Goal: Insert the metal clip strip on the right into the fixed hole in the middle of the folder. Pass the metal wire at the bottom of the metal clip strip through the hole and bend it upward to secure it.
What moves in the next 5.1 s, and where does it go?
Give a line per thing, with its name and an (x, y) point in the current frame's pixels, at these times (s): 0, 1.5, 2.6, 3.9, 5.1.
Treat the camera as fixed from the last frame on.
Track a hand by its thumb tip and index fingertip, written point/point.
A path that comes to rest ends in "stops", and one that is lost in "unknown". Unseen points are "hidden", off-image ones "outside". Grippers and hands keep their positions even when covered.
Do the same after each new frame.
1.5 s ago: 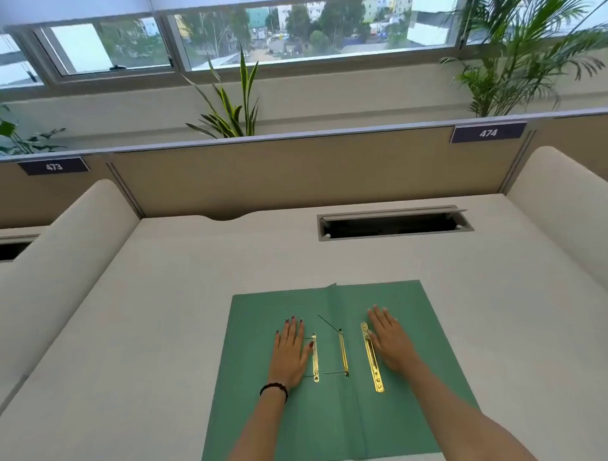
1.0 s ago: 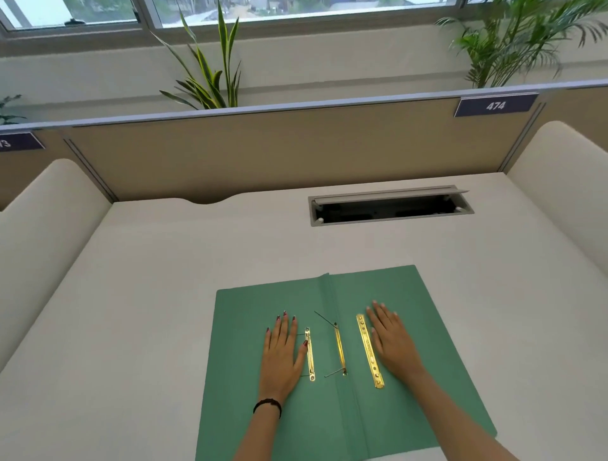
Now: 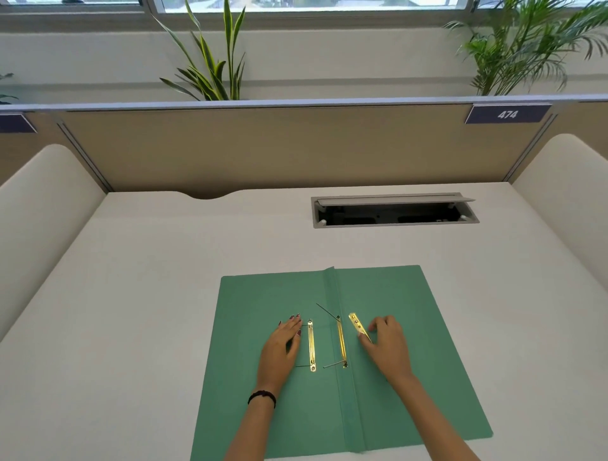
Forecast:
gold metal clip strip: (367, 339) (338, 325) (333, 333) (337, 338) (340, 347)
left hand: (298, 334)/(302, 318) (335, 323)/(342, 316) (334, 370)/(338, 367) (351, 361)/(355, 366) (337, 340)/(333, 355)
right hand: (362, 334)/(368, 331) (336, 310)/(335, 304) (328, 317)/(328, 311) (333, 322)/(333, 316) (343, 334)/(342, 325)

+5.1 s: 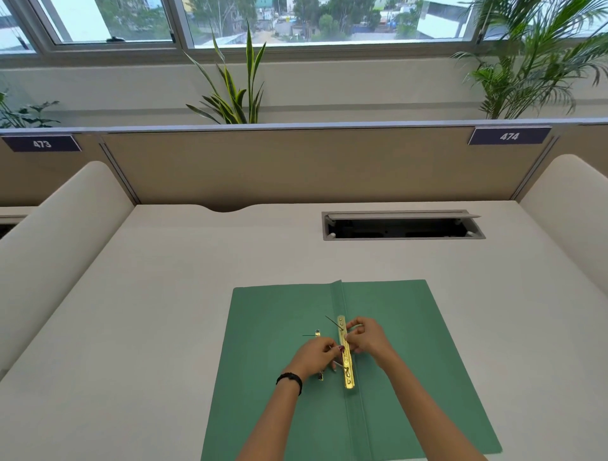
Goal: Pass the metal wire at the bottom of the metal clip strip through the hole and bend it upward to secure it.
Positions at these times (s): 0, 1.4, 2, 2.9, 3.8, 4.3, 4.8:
left hand: (342, 345)/(339, 358) (355, 354)/(336, 352) (355, 354)/(336, 354) (355, 354)/(336, 354) (355, 354)/(336, 354) (345, 363)/(341, 358) (355, 364)/(340, 364)
right hand: (348, 339)/(348, 331) (354, 323)/(353, 326) (341, 320)/(343, 324) (349, 322)/(350, 322) (359, 327)/(353, 325) (363, 374)/(349, 376) (364, 380)/(358, 377)

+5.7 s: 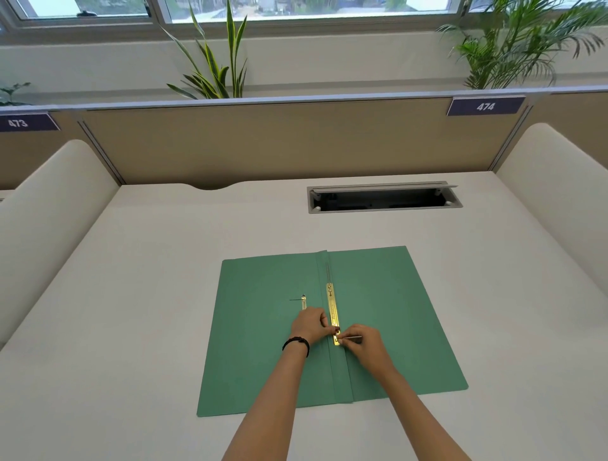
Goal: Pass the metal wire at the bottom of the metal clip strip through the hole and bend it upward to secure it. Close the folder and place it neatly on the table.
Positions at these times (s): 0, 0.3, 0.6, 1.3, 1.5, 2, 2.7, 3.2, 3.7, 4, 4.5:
green paper folder: (332, 321) (332, 321) (332, 321) (332, 321) (332, 321) (332, 321) (332, 321) (332, 323) (323, 322) (339, 321) (369, 315)
left hand: (340, 327)/(327, 325) (339, 328)/(327, 326) (338, 328)/(328, 326) (339, 330)/(328, 328) (339, 330)/(328, 328) (337, 329)/(327, 330) (212, 353)/(203, 349) (203, 344)/(204, 346) (209, 301)/(212, 296) (256, 268)/(270, 259) (350, 298)/(360, 291)
right hand: (340, 342)/(338, 339) (339, 342)/(336, 338) (339, 339)/(336, 337) (340, 345)/(339, 344) (341, 344)/(340, 350) (342, 342)/(345, 353) (340, 330)/(348, 349) (341, 330)/(353, 346) (347, 315)/(347, 323) (356, 283)/(347, 281) (393, 261)/(383, 255)

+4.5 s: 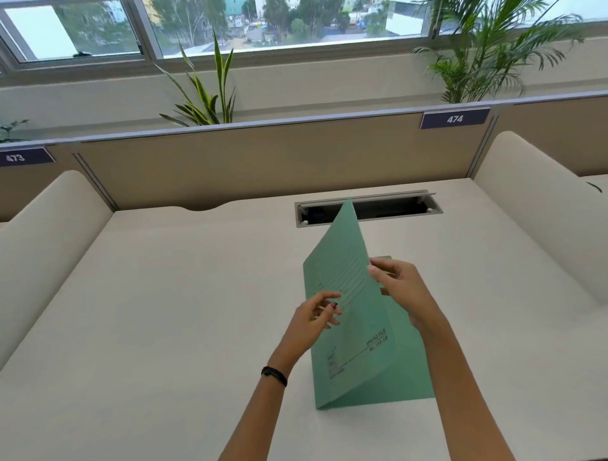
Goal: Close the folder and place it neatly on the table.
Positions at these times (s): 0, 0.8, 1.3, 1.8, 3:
green paper folder: (356, 321) (332, 329) (329, 333) (326, 331) (294, 282)
left hand: (333, 303)/(342, 296) (297, 345)/(287, 321) (293, 346)/(283, 322) (278, 337)/(275, 326) (261, 342)/(262, 331)
right hand: (369, 265)/(361, 259) (386, 333)/(373, 314) (382, 346)/(376, 328) (379, 338)/(376, 326) (354, 304)/(347, 299)

